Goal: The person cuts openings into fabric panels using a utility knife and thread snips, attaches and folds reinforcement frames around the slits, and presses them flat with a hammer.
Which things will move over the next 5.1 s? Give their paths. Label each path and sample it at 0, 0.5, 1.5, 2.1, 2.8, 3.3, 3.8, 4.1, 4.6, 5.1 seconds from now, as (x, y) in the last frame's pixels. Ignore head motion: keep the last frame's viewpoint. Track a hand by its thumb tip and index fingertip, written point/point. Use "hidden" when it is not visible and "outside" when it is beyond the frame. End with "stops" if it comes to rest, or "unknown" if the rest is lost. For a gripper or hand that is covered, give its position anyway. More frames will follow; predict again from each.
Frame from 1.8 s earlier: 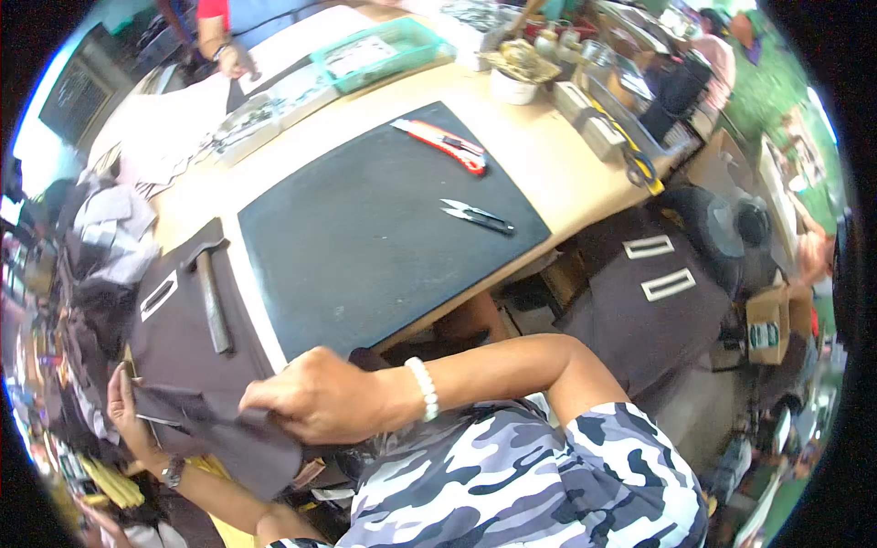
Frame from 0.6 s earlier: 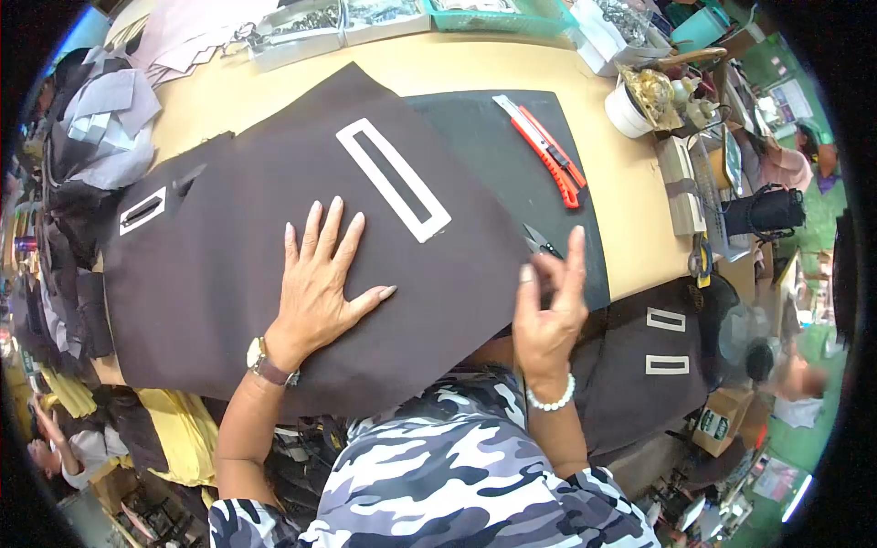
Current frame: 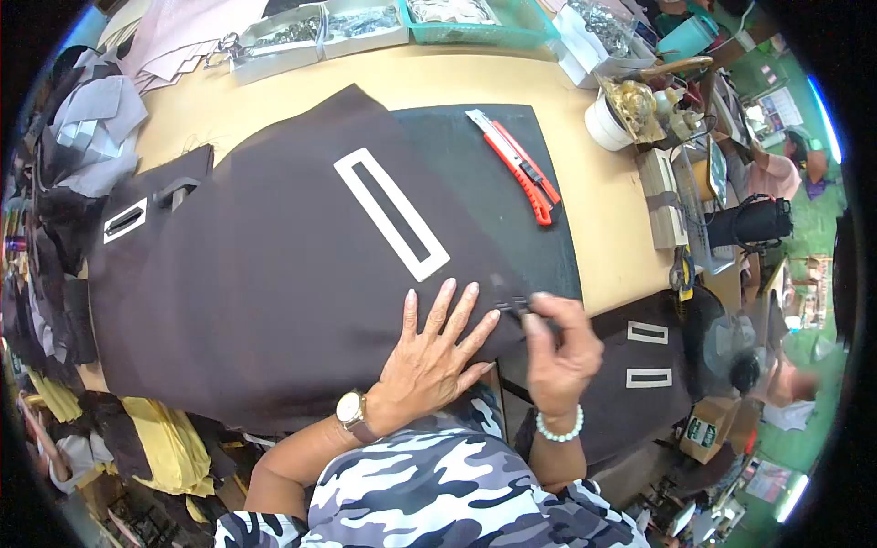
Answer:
dark brown fabric panel with white slit frame: (322, 267) (304, 291) (285, 276) (279, 274) (274, 276) (276, 274) (275, 273) (278, 267) (306, 269) (303, 270)
red utility knife: (519, 167) (514, 159) (407, 208) (388, 188) (382, 189) (399, 220) (434, 270) (447, 283) (511, 163) (513, 178)
black thread snips: (528, 310) (499, 309) (499, 309) (499, 309) (499, 309) (499, 309) (499, 309) (499, 309) (499, 309) (489, 300)
left hand: (485, 368)/(491, 316) (388, 228)/(349, 156) (390, 239)/(348, 163) (395, 246)/(351, 163) (396, 247)/(352, 163) (399, 248)/(354, 164) (396, 246)/(352, 163) (395, 247)/(353, 163) (248, 189)/(210, 170) (236, 189)/(225, 187)
right hand: (535, 312)/(538, 301) (530, 175)/(552, 158) (418, 240)/(393, 185) (410, 219)/(391, 181) (400, 204)/(371, 172) (407, 235)/(401, 217) (464, 294)/(438, 250) (477, 317)/(456, 265) (508, 186)/(527, 169) (492, 313)/(503, 282)

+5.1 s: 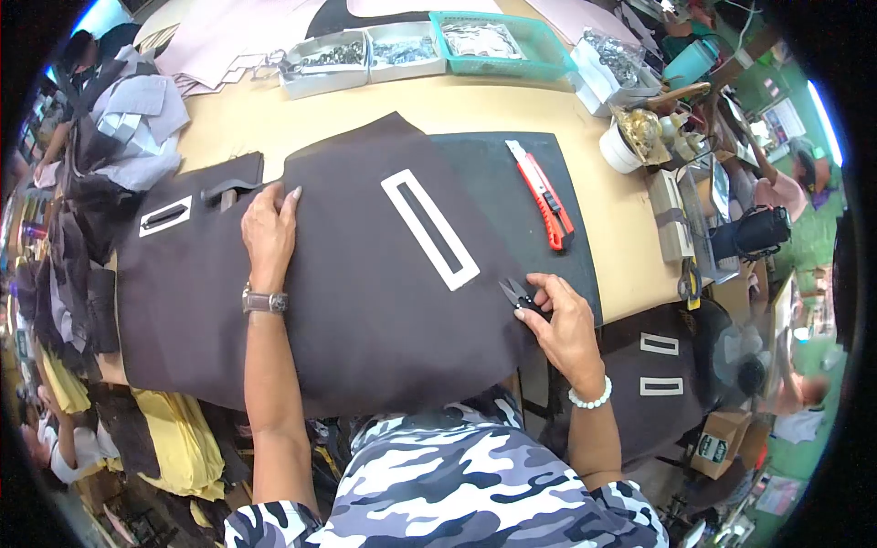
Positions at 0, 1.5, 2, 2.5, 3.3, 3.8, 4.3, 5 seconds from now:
dark brown fabric panel with white slit frame: (349, 274) (354, 312) (369, 332) (345, 331) (346, 331) (337, 316) (342, 322) (335, 323)
black thread snips: (523, 299) (447, 271) (437, 273) (432, 280) (439, 283) (490, 291) (472, 283) hidden
left hand: (291, 193)/(278, 191) (410, 226)/(414, 226) (408, 236)/(413, 234) (402, 234)/(409, 233) (410, 253)/(413, 252) (412, 236)/(420, 231) (431, 257)/(443, 251) (410, 233)/(397, 213)
right hand: (525, 312)/(534, 285) (457, 252)/(454, 252) (445, 255)/(447, 253) (448, 274)/(450, 276) (450, 275)/(458, 271) (458, 289)/(467, 250) (464, 266)/(452, 251) (464, 328)/(466, 286)

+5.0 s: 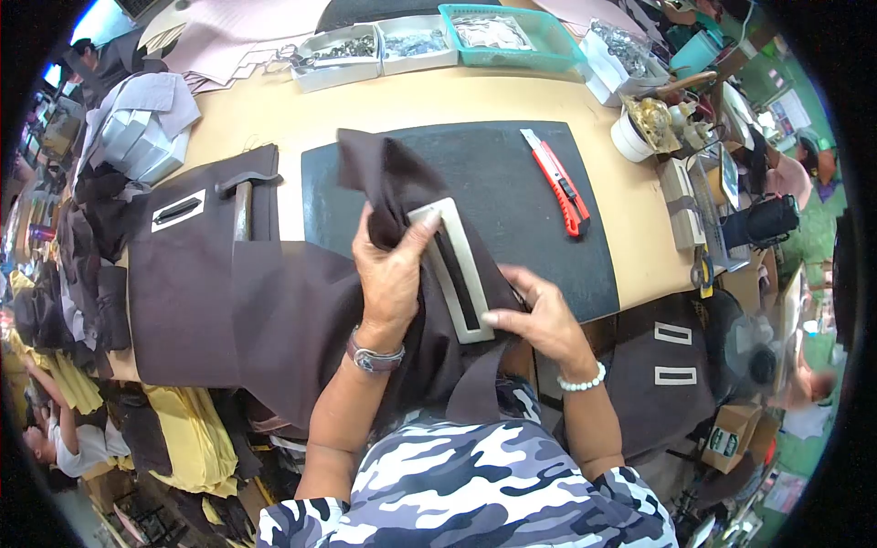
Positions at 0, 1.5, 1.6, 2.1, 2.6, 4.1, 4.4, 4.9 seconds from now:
dark brown fabric panel with white slit frame: (356, 308) (385, 228) (379, 234) (378, 241) (375, 249) (383, 228) (383, 228) (385, 244)
black thread snips: hidden (492, 295) (489, 285) (484, 281) (472, 276) (539, 257) (557, 260) (557, 260)
left hand: (433, 216)/(419, 197) (437, 230)/(437, 216) (432, 232)/(435, 219) (443, 248)/(448, 237) (445, 254)/(446, 238) (451, 235)/(446, 219) (453, 247)/(455, 231) (451, 247)/(452, 228)
right hand: (487, 312)/(487, 271) (498, 270)/(484, 260) (497, 269)/(488, 264) (490, 259)/(487, 255) (478, 267)/(484, 263) (533, 261)/(542, 239) (478, 259)/(476, 242) (483, 197)/(484, 192)

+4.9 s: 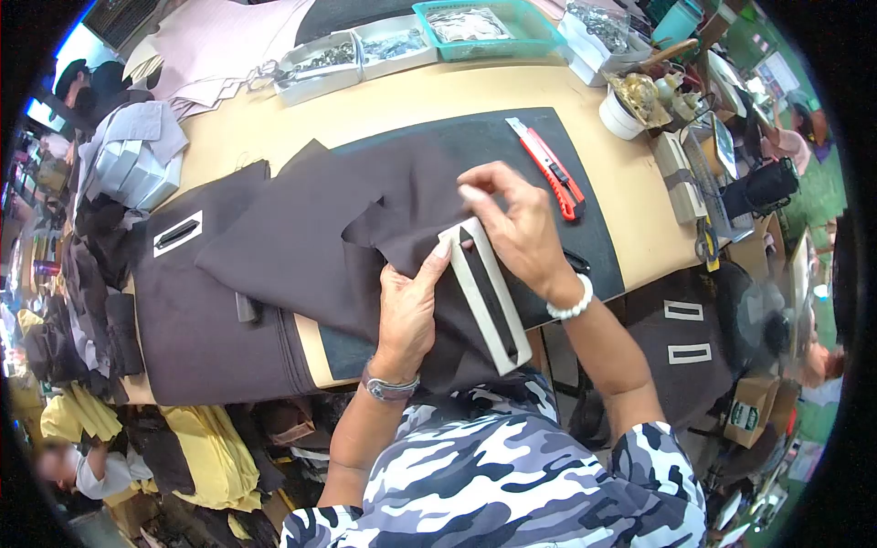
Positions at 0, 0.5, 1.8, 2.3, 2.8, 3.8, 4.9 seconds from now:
dark brown fabric panel with white slit frame: (377, 247) (367, 246) (383, 249) (375, 258) (368, 269) (360, 256) (351, 148)
left hand: (443, 243)/(442, 224) (403, 253)/(398, 232) (440, 280)/(447, 271) (404, 278)/(400, 263) (386, 274)/(376, 250) (456, 385)/(428, 328) (222, 190)/(247, 169)
right hand: (469, 190)/(470, 184) (510, 278)/(508, 237) (511, 282)/(510, 243) (467, 269)/(474, 211) (428, 263)/(428, 206) (386, 136)/(375, 124) (495, 54)/(485, 54)

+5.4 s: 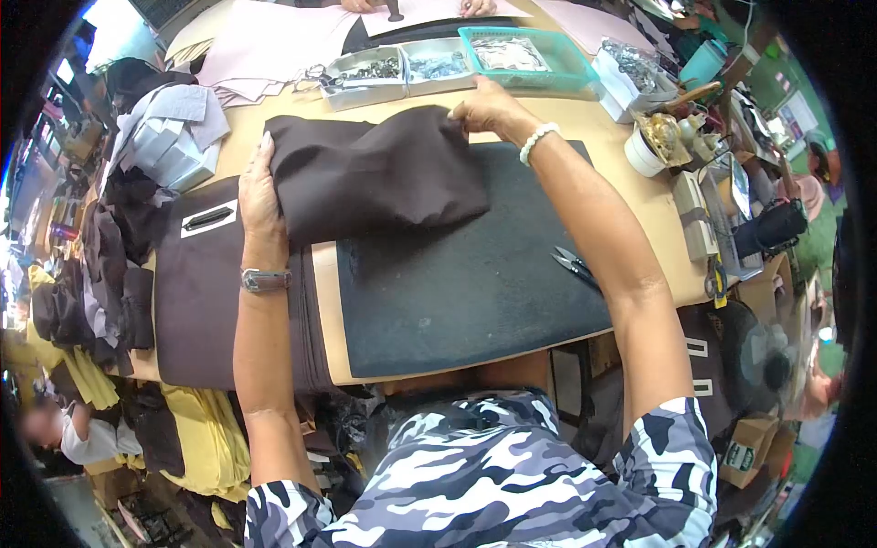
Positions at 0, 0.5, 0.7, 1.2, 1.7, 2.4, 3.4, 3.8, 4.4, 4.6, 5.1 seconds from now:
dark brown fabric panel with white slit frame: (377, 171) (426, 71) (466, 109) (503, 183) (443, 227) (431, 270) (441, 265) (436, 267) (432, 271) stops
left hand: (262, 133)/(282, 124) (272, 47)/(281, 39) (359, 92)/(366, 103) (389, 170)/(373, 157) (249, 250)/(226, 211) (465, 291)/(463, 280) (457, 294)/(459, 282) (457, 297)/(458, 286) (439, 306)/(438, 295) stops
right hand: (446, 104)/(468, 82) outside (594, 11)/outside (646, 198)/(653, 159) (635, 199)/(653, 151) (500, 270)/(495, 250) (508, 285)/(495, 270) (477, 274)/(472, 230) (483, 270)/(487, 213) (488, 269)/(494, 213) (484, 274)/(484, 220)

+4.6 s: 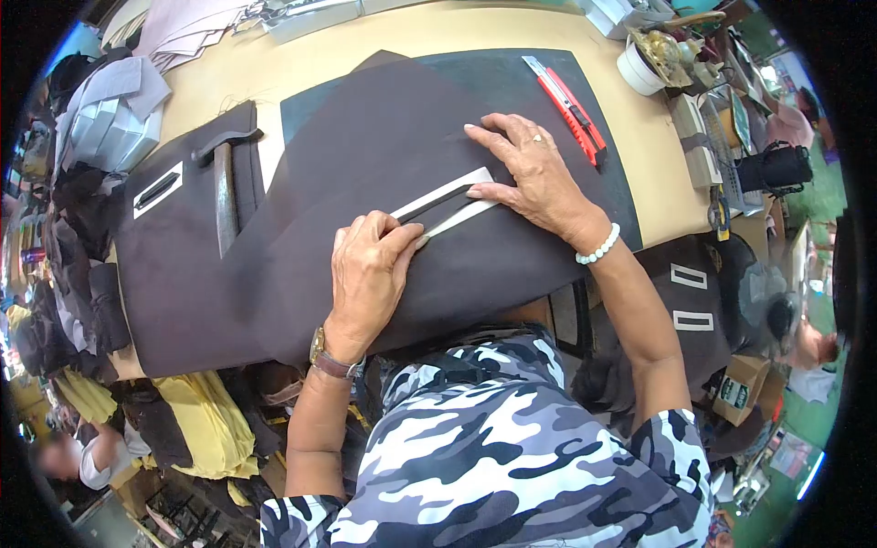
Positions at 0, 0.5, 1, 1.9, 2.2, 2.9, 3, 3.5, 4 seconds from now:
dark brown fabric panel with white slit frame: (404, 203) (400, 201) (402, 202) (393, 205) (392, 202) (387, 205) (386, 205) (384, 206) (354, 215)
left hand: (416, 241)/(414, 229) (416, 242)/(414, 230) (414, 244)/(413, 232) (382, 260)/(373, 252) (375, 264)/(367, 256) (373, 268)/(364, 260) (372, 267)/(363, 260) (372, 268)/(363, 262) (361, 283)/(330, 243)
right hand: (473, 193)/(475, 127) (468, 200)/(463, 136) (457, 196)/(443, 148) (437, 214)/(437, 135) (417, 216)/(401, 152) (411, 227)/(397, 150) (410, 233)/(396, 149) (396, 242)/(389, 144) (383, 246)/(366, 159)

